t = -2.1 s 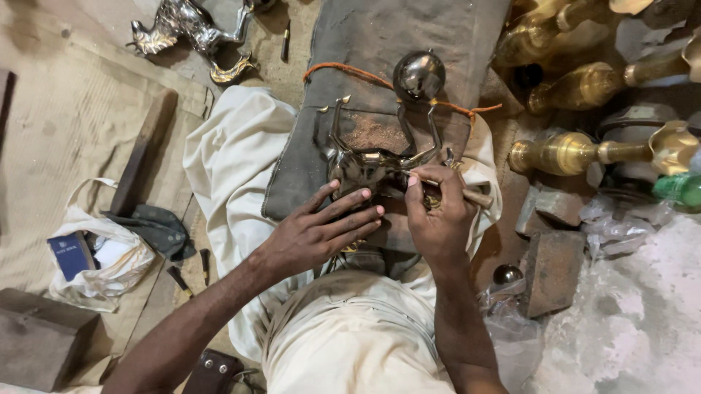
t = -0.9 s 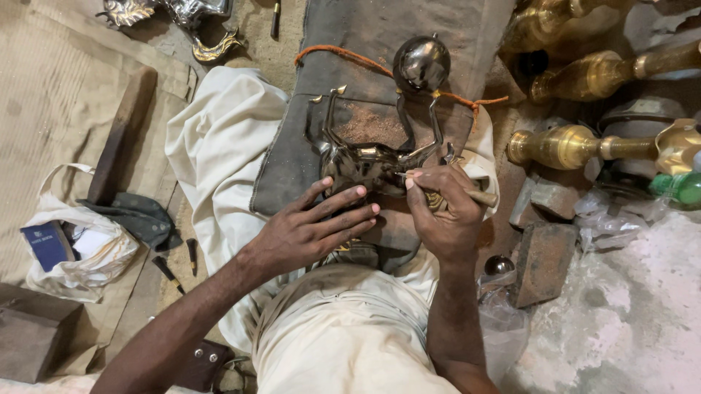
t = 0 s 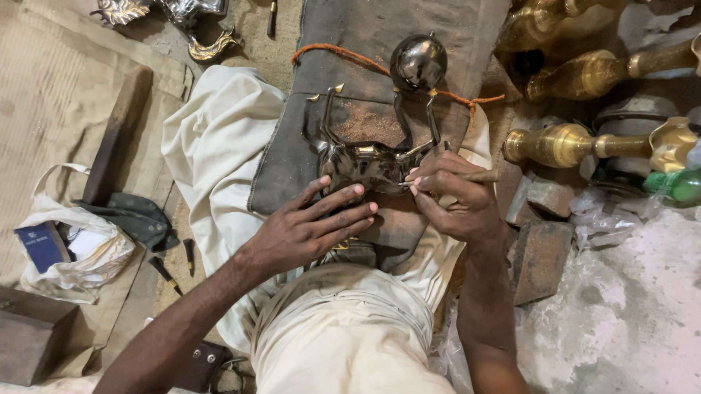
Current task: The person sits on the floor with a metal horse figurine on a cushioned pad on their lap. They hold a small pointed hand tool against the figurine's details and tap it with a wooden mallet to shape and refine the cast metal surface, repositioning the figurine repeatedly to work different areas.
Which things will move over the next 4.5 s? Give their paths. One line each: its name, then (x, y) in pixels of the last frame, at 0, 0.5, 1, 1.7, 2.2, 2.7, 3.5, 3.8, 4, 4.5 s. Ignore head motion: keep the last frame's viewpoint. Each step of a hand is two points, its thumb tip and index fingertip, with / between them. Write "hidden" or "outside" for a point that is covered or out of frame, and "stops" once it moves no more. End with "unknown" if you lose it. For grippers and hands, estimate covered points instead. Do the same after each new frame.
small pointed tool with light wooden handle: (451, 180) (453, 186) (454, 181) (453, 182) (449, 203) (439, 217) (442, 181) (442, 187) (443, 189) (444, 195)
right hand: (415, 191)/(420, 186) (415, 179)/(425, 173) (413, 170)/(422, 168) (412, 180)/(420, 177) (409, 188)/(414, 190) (403, 197)/(407, 196) (405, 173)/(411, 169) (406, 179)/(410, 177) (406, 181)/(410, 178) (405, 189)/(407, 186)

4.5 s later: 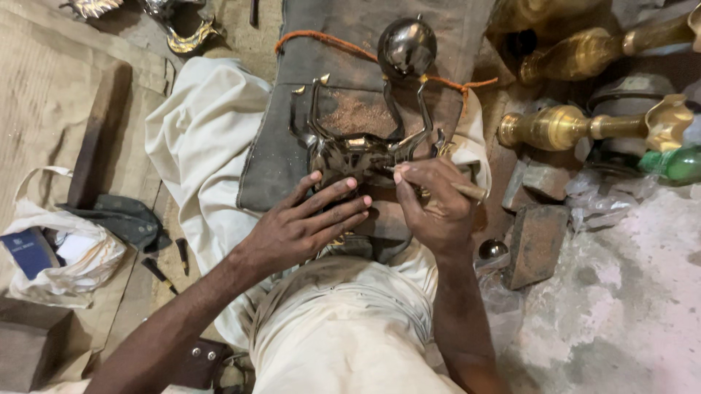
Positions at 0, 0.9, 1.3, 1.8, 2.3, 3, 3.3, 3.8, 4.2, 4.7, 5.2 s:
dark metal horse figurine with ball: (358, 154) (356, 156) (356, 155) (356, 155) (355, 156) (356, 155) (356, 156) (352, 150) (364, 148) (387, 136) (297, 21)
small pointed tool with light wooden handle: (439, 182) (446, 174) (449, 172) (449, 170) (449, 169) (445, 193) (438, 207) (437, 189) (466, 210) (489, 216) (495, 199)
left hand: (336, 234)/(365, 212) (333, 233)/(363, 211) (335, 233)/(362, 212) (336, 234)/(363, 212) (330, 234)/(363, 211) (333, 235)/(363, 210) (333, 233)/(363, 209) (325, 223)/(360, 202) (332, 226)/(369, 201) (375, 217)/(400, 178) (198, 50)/(220, 7)
right hand: (399, 177)/(401, 174) (409, 189)/(410, 187) (411, 166)/(427, 162) (409, 167)/(418, 164) (411, 172)/(421, 168) (407, 182)/(419, 183) (401, 187)/(413, 190) (399, 179)/(416, 173) (456, 192)/(482, 199) (484, 190)/(497, 202) (474, 177)/(486, 189)

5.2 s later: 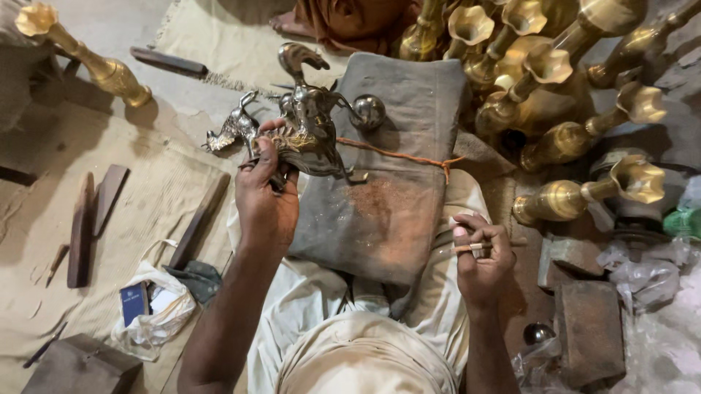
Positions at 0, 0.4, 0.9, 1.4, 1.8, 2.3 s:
dark metal horse figurine with ball: (310, 126) (320, 144) (341, 196) (362, 203) (367, 203) (376, 234)
left hand: (259, 140)/(273, 123) (281, 181)/(288, 158) (355, 268)/(357, 263) (392, 283)/(396, 293) (343, 226)/(359, 176) (364, 263)/(364, 216)
right hand: (460, 228)/(472, 238) (461, 233)/(471, 233) (497, 383)/(496, 384) (474, 358)/(477, 362) (465, 349)/(482, 340) (538, 304)/(540, 296)

